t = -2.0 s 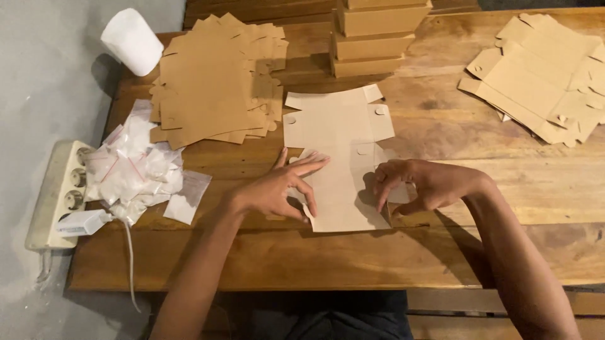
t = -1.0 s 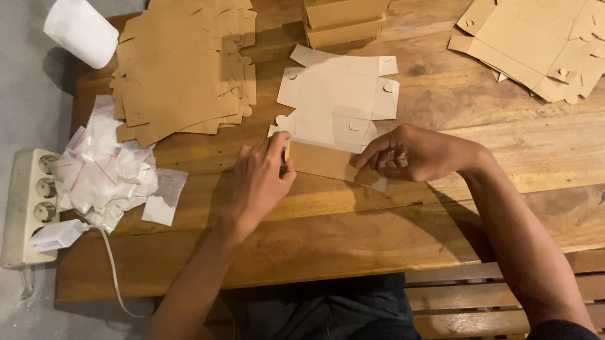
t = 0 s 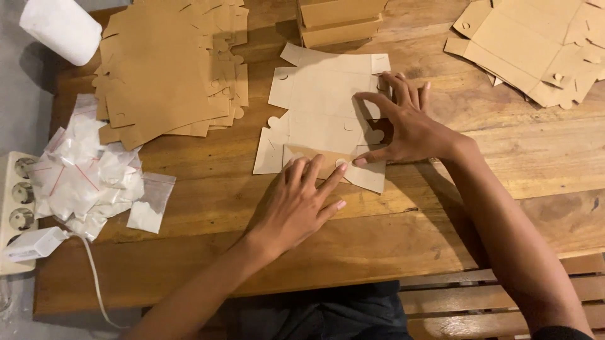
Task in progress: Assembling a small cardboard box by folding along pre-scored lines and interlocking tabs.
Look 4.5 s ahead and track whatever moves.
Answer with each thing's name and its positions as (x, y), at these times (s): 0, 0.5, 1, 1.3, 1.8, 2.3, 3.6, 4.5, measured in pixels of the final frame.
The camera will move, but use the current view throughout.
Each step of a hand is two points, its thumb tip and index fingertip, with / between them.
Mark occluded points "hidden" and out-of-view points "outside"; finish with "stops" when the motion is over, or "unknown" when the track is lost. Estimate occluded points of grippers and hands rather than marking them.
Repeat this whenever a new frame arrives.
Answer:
die-cut cardboard box blank: (324, 118) (324, 117) (324, 118) (327, 117) (327, 117) (326, 117) (325, 117) (311, 128)
left hand: (342, 205)/(343, 172) (344, 203)/(344, 170) (346, 204)/(345, 163) (347, 205)/(346, 163) (348, 206)/(345, 162) (348, 205)/(345, 164) (292, 165)/(293, 146) (281, 171)/(277, 155)
right hand: (354, 169)/(355, 96) (344, 191)/(346, 97) (359, 166)/(356, 77) (348, 185)/(347, 89) (358, 162)/(365, 74) (348, 190)/(345, 94) (324, 176)/(298, 153) (297, 175)/(296, 132)

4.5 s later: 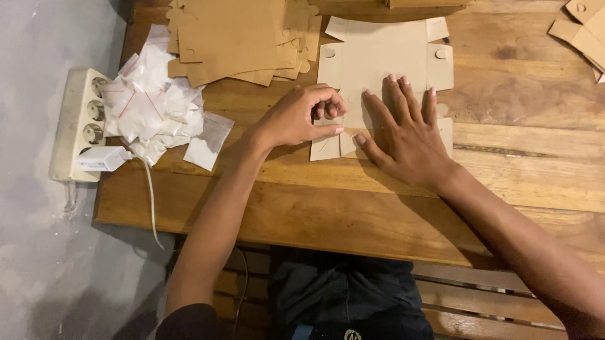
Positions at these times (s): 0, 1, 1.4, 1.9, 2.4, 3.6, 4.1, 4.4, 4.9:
die-cut cardboard box blank: (383, 93) (384, 94) (384, 93) (384, 93) (384, 93) (384, 93) (386, 92) (387, 95) (396, 101)
left hand: (341, 133)/(339, 115) (341, 132)/(344, 113) (343, 148)/(348, 111) (343, 150)/(347, 110) (340, 130)/(347, 105) (340, 130)/(349, 106) (347, 159)/(348, 110) (354, 155)/(340, 126) (339, 154)/(351, 148)
right hand: (357, 139)/(364, 95) (356, 140)/(363, 96) (356, 139)/(364, 96) (356, 139)/(363, 96) (357, 139)/(363, 97) (358, 139)/(363, 96) (359, 141)/(365, 98) (410, 170)/(395, 147) (432, 160)/(418, 153)

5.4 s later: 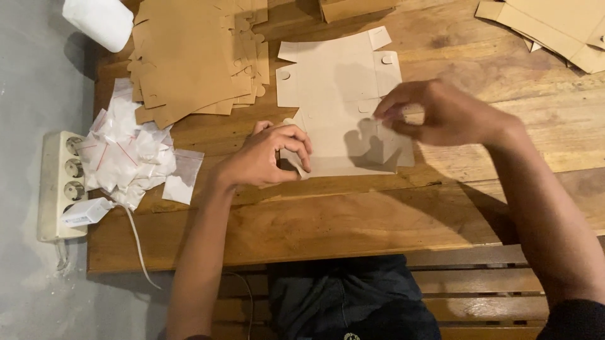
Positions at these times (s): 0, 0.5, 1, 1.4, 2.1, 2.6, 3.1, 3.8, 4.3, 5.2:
die-cut cardboard box blank: (344, 110) (356, 88) (344, 133) (360, 159) (336, 166) (322, 159) (311, 168) (333, 173) stops
left hand: (305, 180)/(305, 175) (344, 156)/(340, 154) (387, 214)/(382, 187) (357, 179)/(360, 136) (343, 190)/(348, 141) (325, 163)/(332, 107) (309, 137)/(306, 101) (353, 204)/(356, 130) stops
right hand: (390, 127)/(375, 116) (414, 111)/(434, 158) (422, 121)/(418, 126) (423, 106)/(442, 118) (374, 137)/(362, 140) (364, 153)/(348, 138) (338, 191)/(315, 142) (378, 135)/(370, 75) (369, 178)/(347, 87) (371, 158)/(374, 64)

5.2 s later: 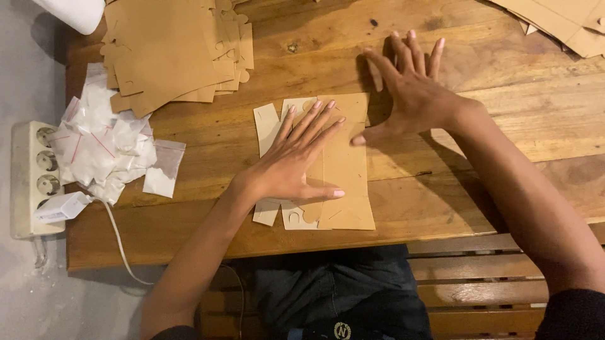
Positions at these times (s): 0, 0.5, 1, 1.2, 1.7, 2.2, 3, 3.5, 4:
right hand: (360, 147)/(363, 47) (360, 135)/(364, 45) (356, 189)/(332, 82) (349, 200)/(327, 90) (353, 136)/(364, 45) (355, 172)/(344, 67) (359, 137)/(358, 53) (360, 151)/(360, 54) (357, 187)/(342, 71)

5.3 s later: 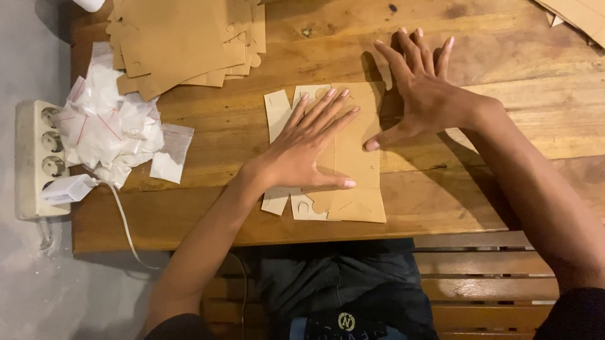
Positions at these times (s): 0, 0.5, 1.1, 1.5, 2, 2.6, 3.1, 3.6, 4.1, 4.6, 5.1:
die-cut cardboard box blank: (329, 153) (329, 154) (330, 154) (329, 154) (328, 154) (330, 154) (327, 153) (328, 154) (328, 153) (321, 141) (352, 143)
left hand: (353, 188)/(358, 107) (354, 188)/(356, 110) (354, 187)/(358, 107) (354, 188)/(359, 107) (354, 188)/(358, 108) (341, 153)/(343, 112) (309, 131)/(300, 112) (318, 146)/(305, 106) (320, 147)/(304, 106) (300, 107)/(288, 74) (356, 164)/(378, 148)
right hand: (371, 155)/(371, 39) (358, 194)/(347, 71) (371, 141)/(384, 25) (373, 121)/(391, 24) (364, 182)/(343, 73) (361, 168)/(353, 57) (371, 116)/(373, 38) (364, 185)/(342, 81) (365, 173)/(347, 66) (395, 89)/(407, 24) (449, 17)/outside

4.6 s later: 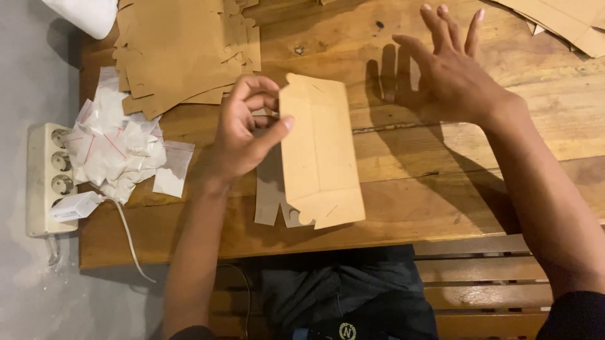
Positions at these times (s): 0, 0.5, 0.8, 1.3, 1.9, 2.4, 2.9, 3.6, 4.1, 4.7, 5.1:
die-cut cardboard box blank: (314, 154) (344, 154) (343, 154) (333, 154) (368, 140) (366, 148) (369, 147) (369, 147) (367, 148) (367, 157) (366, 158)
left hand: (292, 123)/(279, 92) (346, 175)/(368, 158) (269, 122)/(255, 90) (253, 137)/(238, 119) (331, 151)/(337, 121) (320, 128)/(313, 89) (333, 167)/(323, 92) (334, 167)/(320, 87) (325, 138)/(299, 72) (347, 208)/(330, 93) (346, 202)/(329, 86)
right hand: (384, 101)/(392, 41) (429, 34)/(434, 9) (409, 65)/(386, 66) (336, 152)/(328, 139) (371, 94)/(350, 93) (341, 122)/(331, 93) (337, 134)/(331, 91) (337, 135)/(329, 89) (332, 146)/(325, 88) (330, 148)/(319, 97) (329, 151)/(317, 99)

